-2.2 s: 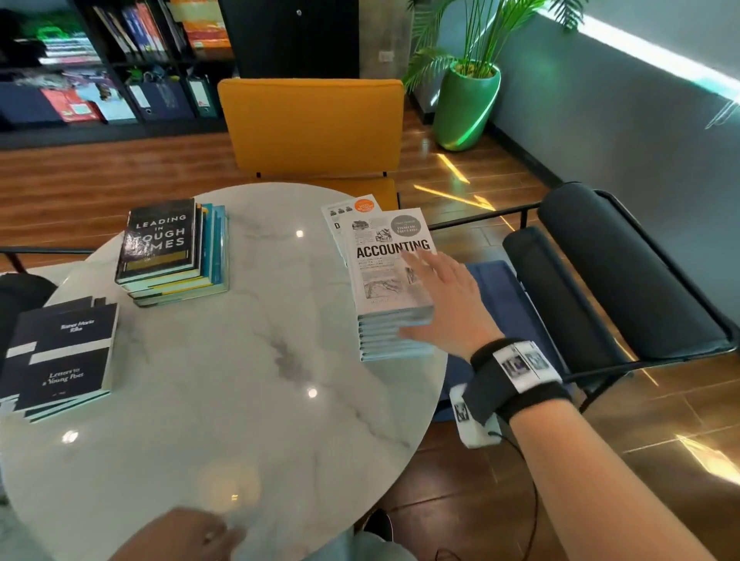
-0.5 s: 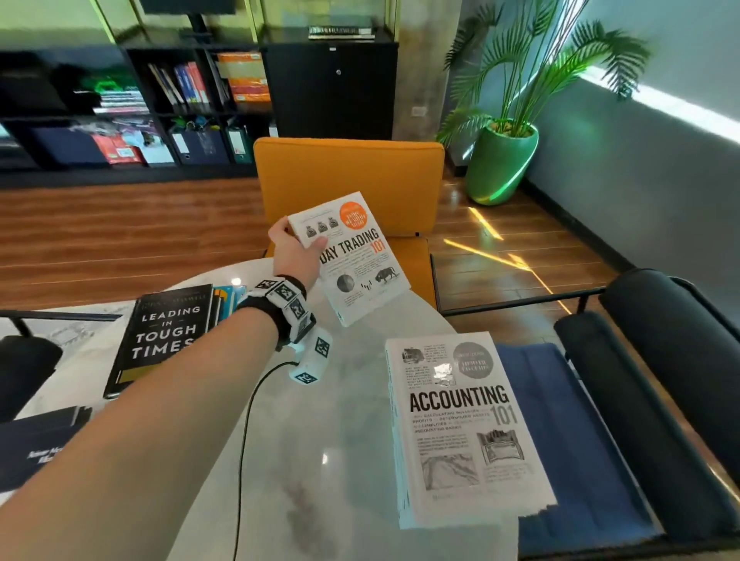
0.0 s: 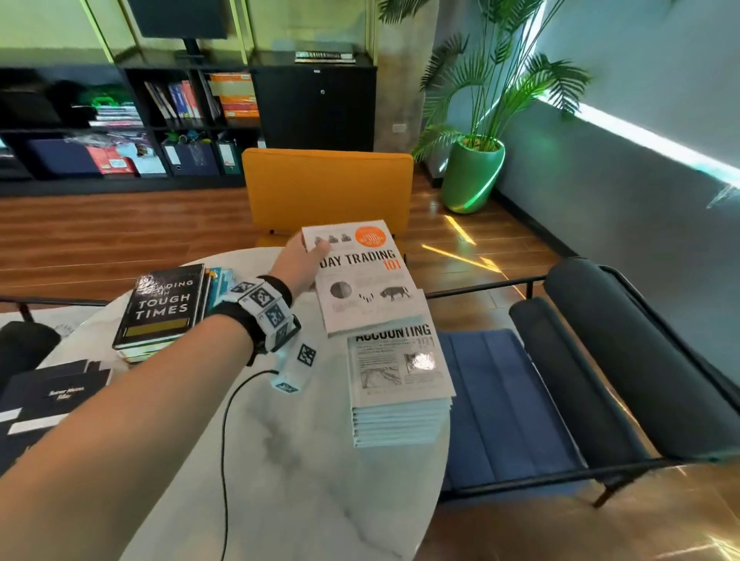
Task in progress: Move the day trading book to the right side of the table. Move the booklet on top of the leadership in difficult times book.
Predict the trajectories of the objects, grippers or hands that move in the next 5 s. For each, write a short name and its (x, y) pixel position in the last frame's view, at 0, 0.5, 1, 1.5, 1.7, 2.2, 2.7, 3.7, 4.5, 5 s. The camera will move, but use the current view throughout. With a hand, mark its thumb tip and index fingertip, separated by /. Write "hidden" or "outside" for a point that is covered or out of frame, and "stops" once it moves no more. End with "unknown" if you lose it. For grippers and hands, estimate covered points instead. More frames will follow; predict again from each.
white Day Trading 101 book: hidden hidden (404, 343) (400, 348) (400, 349) (395, 338) (389, 333) (286, 254) (280, 243) (280, 243)
stack of white books with Accounting 101: (398, 382) (398, 382) (398, 382) (398, 382) (398, 382) (396, 404) (392, 405) (297, 321) (294, 302) (294, 302)
bunch of dark navy booklets: (44, 405) (44, 405) (44, 405) (44, 405) (44, 405) (44, 405) (44, 405) (44, 405) (44, 405) (66, 422)

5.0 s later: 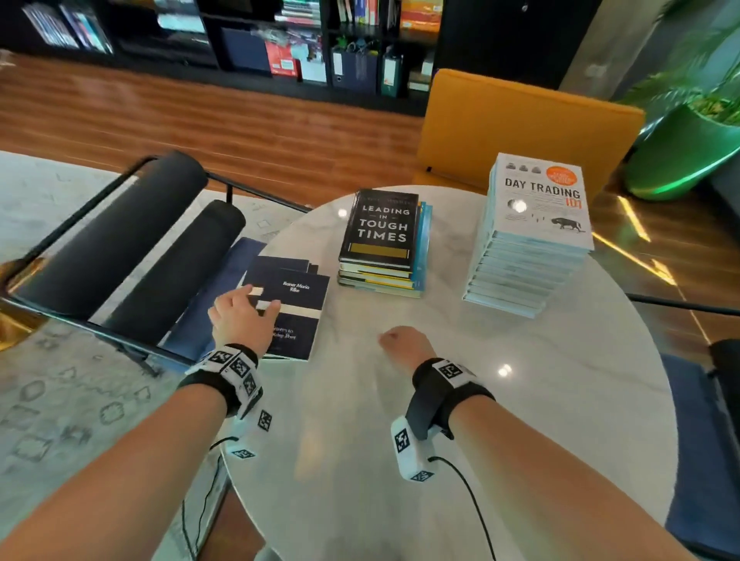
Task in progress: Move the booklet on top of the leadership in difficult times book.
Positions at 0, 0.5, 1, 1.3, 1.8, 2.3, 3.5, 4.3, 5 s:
bunch of dark navy booklets: (284, 310) (285, 312) (323, 363) (376, 351) (413, 337) (413, 327) (382, 207) (381, 210) (379, 214)
left hand: (276, 302)/(249, 290) (272, 289)/(263, 310) (314, 356)/(310, 348) (362, 360)/(343, 300) (407, 342)/(404, 281) (393, 346)/(390, 302) (376, 201)/(372, 210) (354, 189)/(362, 208) (358, 261)/(348, 240)
right hand: (385, 336)/(385, 346) (291, 305)/(301, 315) (330, 361)/(332, 354) (378, 365)/(407, 341) (418, 346)/(449, 292) (419, 354)/(449, 313) (389, 203)/(389, 212) (408, 210)/(406, 223) (393, 263)/(407, 251)

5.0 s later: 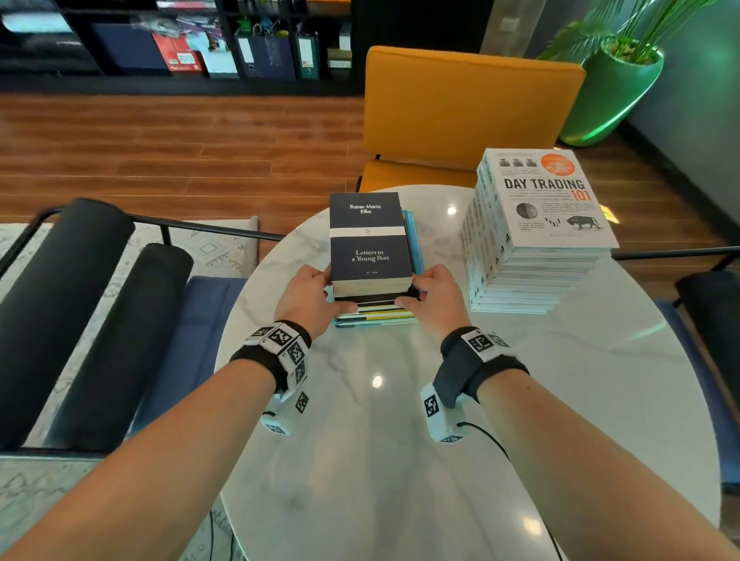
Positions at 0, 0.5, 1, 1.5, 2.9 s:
bunch of dark navy booklets: (369, 241) (369, 241) (369, 241) (393, 241) (423, 230)
book stack with black Leading in Tough Times: (376, 310) (376, 310) (376, 310) (406, 296) (450, 291)
left hand: (357, 303)/(337, 278) (355, 301)/(334, 287) (355, 331)/(342, 302) (369, 320)/(358, 289) (404, 316)/(389, 288)
right hand: (397, 296)/(406, 277) (398, 293)/(407, 287) (425, 324)/(429, 323) (447, 305)/(448, 335) (481, 311)/(479, 323)

